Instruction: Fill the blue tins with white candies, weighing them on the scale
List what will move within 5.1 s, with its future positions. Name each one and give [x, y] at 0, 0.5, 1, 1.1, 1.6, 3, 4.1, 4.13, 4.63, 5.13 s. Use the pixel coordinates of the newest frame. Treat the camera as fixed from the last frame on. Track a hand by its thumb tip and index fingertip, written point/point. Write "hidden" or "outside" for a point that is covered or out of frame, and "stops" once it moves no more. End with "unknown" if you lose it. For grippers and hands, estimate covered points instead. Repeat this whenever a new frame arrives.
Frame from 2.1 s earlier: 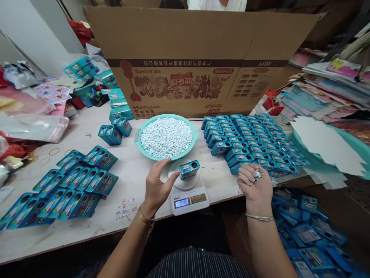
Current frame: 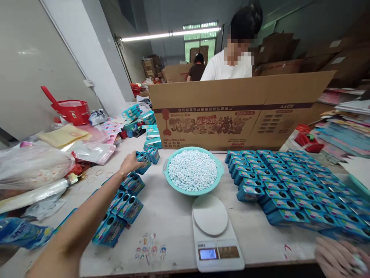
blue candy tin: [145, 161] [219, 207] [212, 201] [212, 201] [212, 201] [212, 200] stops
blue candy tin: [139, 164] [211, 209] [184, 210] [170, 212] [158, 214] stops
handful of white candies: hidden [322, 244] [321, 243] [311, 239] [278, 218] [235, 184] [230, 187] stops
left hand: [147, 161]/[140, 152] [214, 218]/[224, 199] [188, 217]/[194, 200] [174, 216]/[178, 201] [179, 214]/[173, 192] [217, 206]/[211, 185] [222, 205]/[217, 191] [222, 205]/[217, 191] [222, 205]/[218, 194] [222, 206]/[219, 195]

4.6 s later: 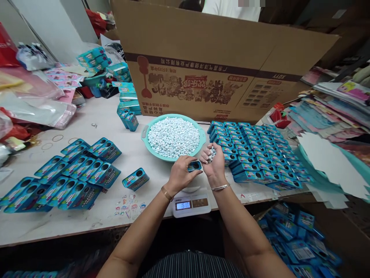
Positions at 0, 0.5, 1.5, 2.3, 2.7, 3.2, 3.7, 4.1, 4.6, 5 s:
blue candy tin: [194, 167] [194, 167] [208, 173] [195, 172] [192, 173] [190, 174] [191, 175] [197, 166] [196, 169] [193, 170]
handful of white candies: [211, 154] [211, 155] [211, 171] [208, 168] [206, 169] [205, 169] [206, 170] [207, 168] [227, 175] [234, 174]
left hand: [200, 170]/[198, 161] [200, 170]/[199, 161] [202, 167]/[220, 156] [203, 169]/[227, 153] [201, 171]/[224, 153] [201, 172]/[224, 151] [200, 170]/[222, 150] [208, 166]/[230, 143] [194, 172]/[200, 149] [185, 159]/[172, 130]
right hand: [211, 141]/[212, 148] [211, 142]/[212, 149] [214, 160]/[214, 162] [210, 160]/[211, 161] [208, 160]/[209, 161] [207, 161]/[207, 161] [207, 161]/[208, 161] [209, 160]/[209, 161] [228, 167]/[230, 166] [234, 166]/[236, 166]

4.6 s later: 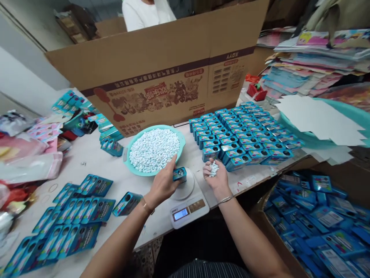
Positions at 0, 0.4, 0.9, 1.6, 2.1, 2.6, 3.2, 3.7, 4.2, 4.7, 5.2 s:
blue candy tin: [179, 175] [171, 178] [171, 178] [173, 176] [138, 151] [135, 153] [172, 176] [172, 178] [171, 177] [177, 173] [171, 177]
handful of white candies: [213, 169] [219, 167] [216, 167] [203, 169] [199, 161] [206, 163] [216, 167] [215, 167] [189, 159] [178, 162] [208, 157]
left hand: [178, 179]/[176, 154] [152, 174]/[125, 152] [160, 185]/[143, 166] [175, 178]/[169, 169] [142, 151]/[137, 136] [141, 152]/[134, 142] [172, 184]/[161, 172] [128, 207]/[125, 204] [168, 185]/[160, 172] [179, 176]/[177, 168] [168, 179]/[161, 168]
right hand: [213, 160]/[213, 160] [217, 159]/[218, 157] [214, 160]/[215, 157] [204, 160]/[203, 159] [200, 154]/[199, 152] [207, 155]/[206, 154] [217, 161]/[216, 158] [212, 160]/[213, 160] [186, 149]/[185, 151] [177, 149]/[175, 154] [200, 148]/[208, 151]

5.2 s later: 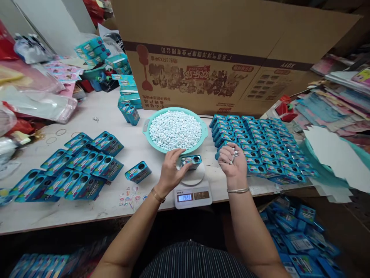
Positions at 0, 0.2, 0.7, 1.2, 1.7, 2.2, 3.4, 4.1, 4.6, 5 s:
blue candy tin: [191, 162] [191, 163] [191, 163] [191, 163] [193, 163] [191, 163] [193, 164] [210, 161] [217, 161] [233, 165]
handful of white candies: [234, 156] [243, 165] [248, 171] [244, 170] [242, 170] [245, 170] [243, 174] [217, 169] [241, 178] [260, 185]
left hand: [190, 162]/[187, 150] [181, 160]/[182, 154] [189, 160]/[188, 161] [182, 159]/[185, 161] [184, 157]/[187, 160] [177, 134]/[181, 121] [192, 171]/[199, 155] [205, 166]/[212, 155] [213, 165]/[216, 156] [228, 170]/[233, 162]
right hand: [229, 145]/[235, 150] [241, 155]/[246, 158] [246, 160]/[251, 165] [242, 159]/[246, 162] [241, 160]/[244, 162] [243, 161]/[247, 164] [241, 163]/[245, 166] [219, 161]/[222, 161] unknown

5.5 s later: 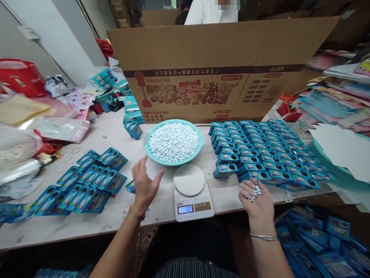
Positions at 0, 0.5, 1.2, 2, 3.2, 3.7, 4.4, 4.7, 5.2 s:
blue candy tin: [131, 187] [159, 182] [191, 175] [189, 175] [210, 169] [210, 172] [194, 173] stops
handful of white candies: [255, 192] [228, 186] [220, 178] [214, 160] [216, 177] [214, 178] [231, 182] [244, 184] [258, 190]
left hand: [166, 169]/[152, 156] [160, 185]/[158, 176] [194, 179]/[190, 165] [195, 178]/[190, 162] [206, 175]/[212, 159] [205, 175]/[212, 157] [193, 177]/[189, 167] [186, 177]/[169, 155] [196, 177]/[187, 154]
right hand: [253, 183]/[257, 183] [223, 175]/[226, 177] [216, 166]/[218, 169] [212, 149]/[212, 152] [217, 167]/[218, 168] [215, 167]/[216, 167] [233, 171]/[234, 171] [246, 174]/[248, 174] [261, 181]/[264, 180]

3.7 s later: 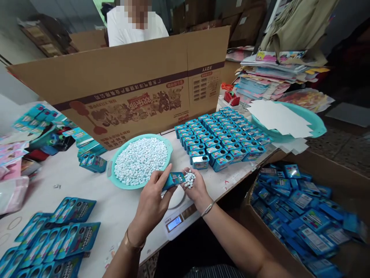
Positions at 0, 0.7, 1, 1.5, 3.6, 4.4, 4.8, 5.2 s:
blue candy tin: [174, 180] [168, 185] [164, 188] [162, 188] [196, 171] stops
blue candy tin: [83, 236] [83, 236] [83, 236] [83, 236] [110, 225] [163, 189] stops
blue candy tin: [72, 237] [72, 237] [72, 237] [72, 237] [98, 230] stops
handful of white candies: [189, 179] [204, 176] [215, 173] [226, 173] [222, 177] [216, 179] [206, 176] [194, 169]
left hand: [174, 184]/[174, 164] [169, 188]/[163, 180] [159, 193]/[133, 179] [170, 188]/[153, 170] [111, 231]/[104, 222] [150, 195]/[140, 182] [119, 231]/[114, 224] [146, 212]/[137, 201]
right hand: [187, 168]/[188, 168] [203, 166]/[203, 165] [213, 164]/[214, 163] [226, 164]/[227, 163] [220, 170]/[223, 165] [211, 171]/[213, 169] [202, 168]/[204, 167] [189, 161]/[191, 163]

